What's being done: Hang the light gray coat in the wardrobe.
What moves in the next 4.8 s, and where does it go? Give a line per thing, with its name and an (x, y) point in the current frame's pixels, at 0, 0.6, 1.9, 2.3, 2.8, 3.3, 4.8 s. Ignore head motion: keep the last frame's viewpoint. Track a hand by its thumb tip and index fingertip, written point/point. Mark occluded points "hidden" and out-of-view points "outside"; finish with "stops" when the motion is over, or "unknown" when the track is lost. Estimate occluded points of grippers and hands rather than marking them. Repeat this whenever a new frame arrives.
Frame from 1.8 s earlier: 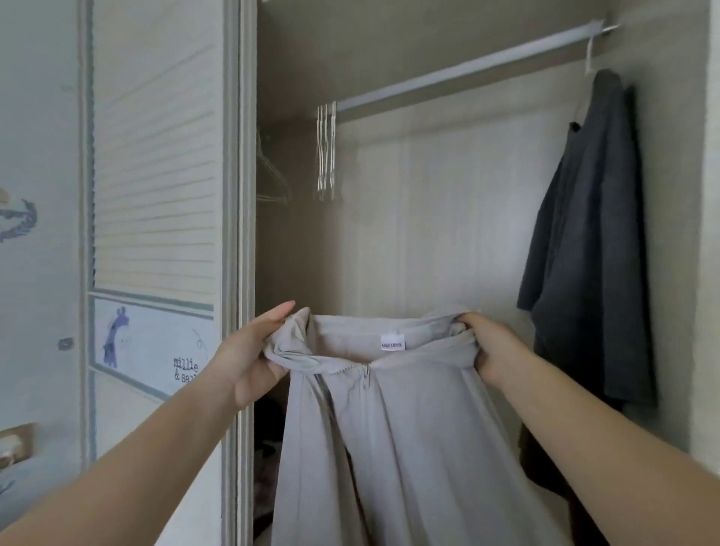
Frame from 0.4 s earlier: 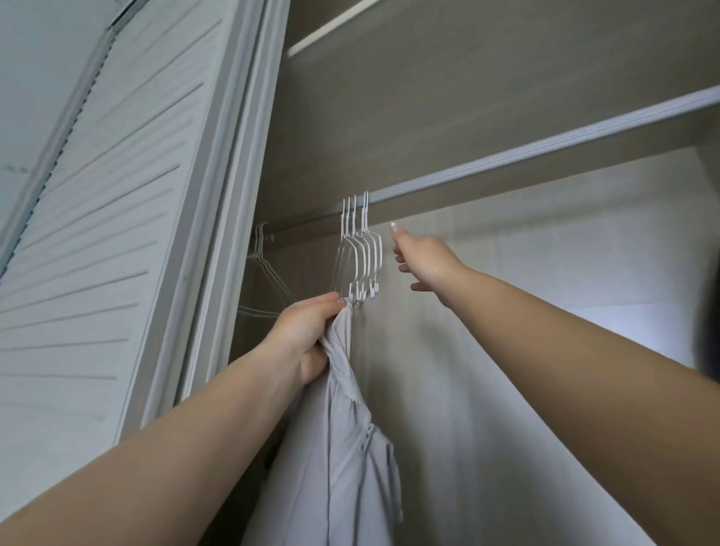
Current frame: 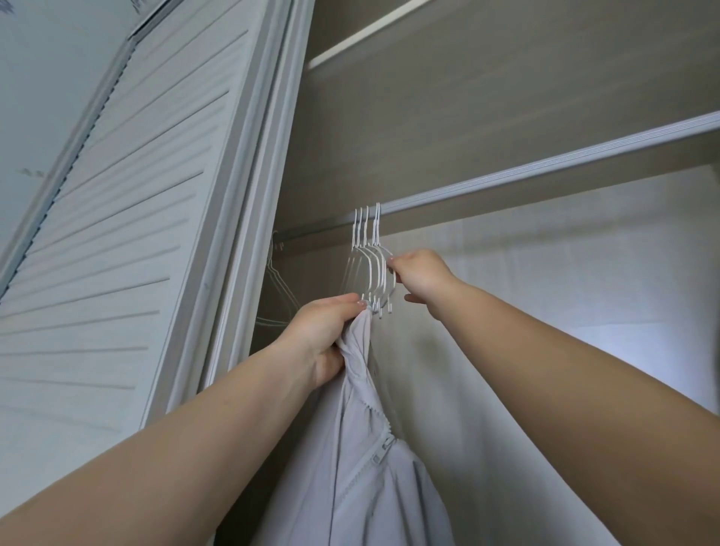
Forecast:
light gray zip coat: (354, 456) (376, 456) outside outside outside outside outside
white wire hanger: (386, 270) (401, 252) (605, 395) outside outside outside outside
left hand: (370, 315)/(383, 312) (385, 315)/(387, 307) (448, 418)/(474, 431) (399, 487)/(394, 490) (337, 509)/(326, 495) (332, 500)/(319, 494) (478, 473)/(472, 480)
right hand: (391, 257)/(387, 272) (420, 240)/(411, 241) (715, 379)/(669, 373) outside outside outside outside

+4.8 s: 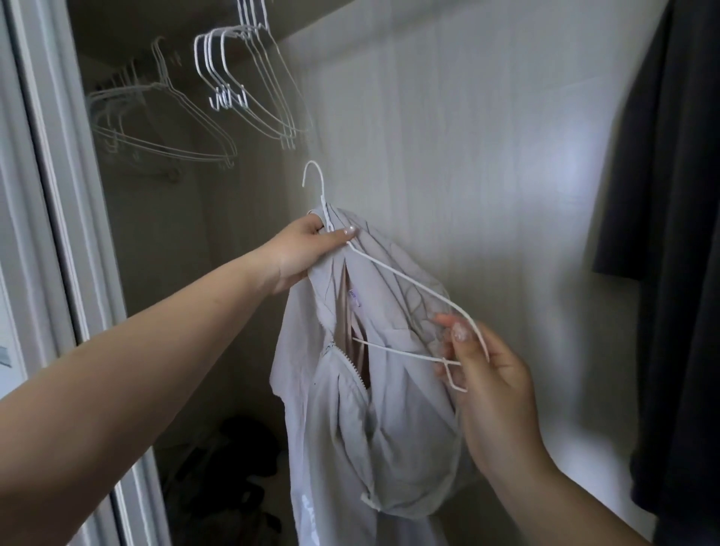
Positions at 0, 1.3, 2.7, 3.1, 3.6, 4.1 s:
light gray zip coat: (366, 405) (347, 459) (430, 447) (421, 386) (412, 364) (436, 365)
white wire hanger: (377, 310) (314, 327) (423, 298) (423, 252) (435, 236) (423, 220)
left hand: (355, 231)/(358, 240) (290, 279)/(272, 286) (356, 303)/(341, 325) (347, 247)/(323, 271) (354, 227)/(328, 253) (329, 232)/(344, 214)
right hand: (455, 331)/(437, 315) (403, 376)/(419, 379) (472, 318)/(479, 333) (494, 276)/(489, 281) (504, 282)/(499, 241) (501, 239)/(485, 246)

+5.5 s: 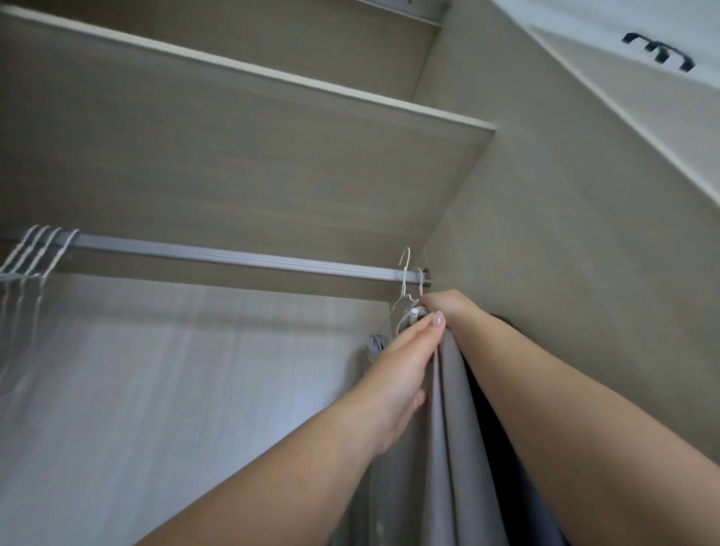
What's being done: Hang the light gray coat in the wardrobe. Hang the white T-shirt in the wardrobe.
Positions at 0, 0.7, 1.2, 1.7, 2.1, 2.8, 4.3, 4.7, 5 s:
light gray zip coat: (439, 450) (426, 473) (438, 499) hidden hidden hidden hidden hidden hidden
white wire hanger: (405, 310) (408, 325) (415, 348) hidden hidden hidden hidden hidden hidden
left hand: (440, 315)/(444, 310) (405, 358)/(411, 353) (155, 454)/(172, 444) unknown
right hand: (419, 303)/(422, 308) (412, 297)/(410, 293) (228, 382)/(218, 364) unknown

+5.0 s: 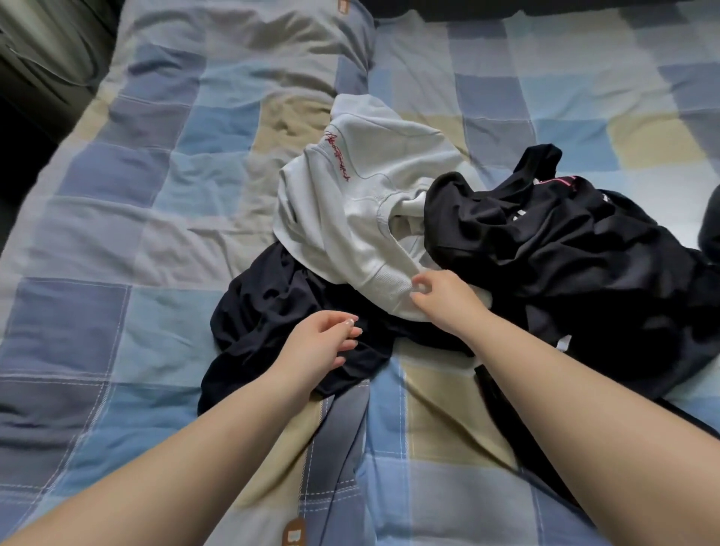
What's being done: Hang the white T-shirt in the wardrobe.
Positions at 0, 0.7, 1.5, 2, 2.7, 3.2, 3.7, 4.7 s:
white T-shirt: (366, 203) (405, 176) hidden hidden hidden hidden hidden hidden
left hand: (346, 317)/(356, 316) (406, 264)/(397, 214) unknown
right hand: (412, 291)/(411, 279) (458, 308)/(444, 304) unknown

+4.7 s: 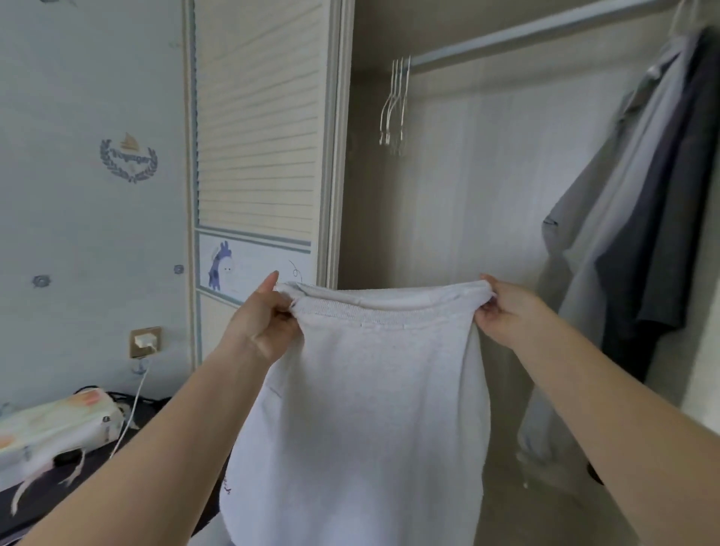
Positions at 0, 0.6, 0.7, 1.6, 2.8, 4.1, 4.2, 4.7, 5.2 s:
white T-shirt: (366, 417) (433, 305) (438, 287) (430, 218) (405, 203) (398, 329) (394, 331) (394, 338) (420, 331)
white wire hanger: (404, 113) (404, 113) (404, 113) (404, 113) (416, 95) (440, 246) (439, 248) (437, 261) (442, 270)
left hand: (290, 301)/(284, 276) (371, 229)/(361, 211) (378, 215)/(371, 205) (394, 164)/(402, 168) (395, 160)/(402, 161) (401, 256)/(401, 258) (399, 257)/(397, 260) (398, 262)/(398, 266) (424, 250)/(429, 249)
right hand: (474, 280)/(472, 281) (511, 220)/(507, 226) (512, 208)/(508, 213) (462, 164)/(464, 167) (424, 88)/(421, 100) (479, 246)/(466, 252) (480, 247)/(468, 256) (478, 259)/(465, 267) (482, 273)/(469, 279)

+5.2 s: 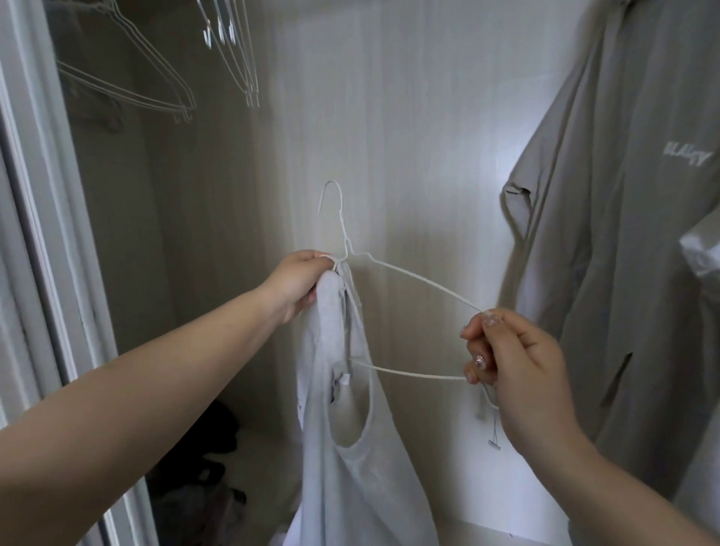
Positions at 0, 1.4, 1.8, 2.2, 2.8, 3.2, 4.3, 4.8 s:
white T-shirt: (354, 439) (334, 465) (365, 477) (366, 468) (398, 450) (407, 430) (619, 104) (707, 38)
white wire hanger: (382, 319) (320, 340) (349, 339) (337, 334) (370, 314) (381, 283) outside outside
left hand: (332, 267)/(342, 266) (288, 277)/(278, 293) (338, 283)/(314, 305) (319, 293)/(300, 317) (350, 282)/(348, 285) (326, 278)/(299, 302) outside outside
right hand: (482, 318)/(459, 343) (405, 426)/(424, 423) (385, 389)/(395, 389) (415, 378)/(427, 382) (421, 346)/(432, 358) (458, 332)/(461, 330) outside outside

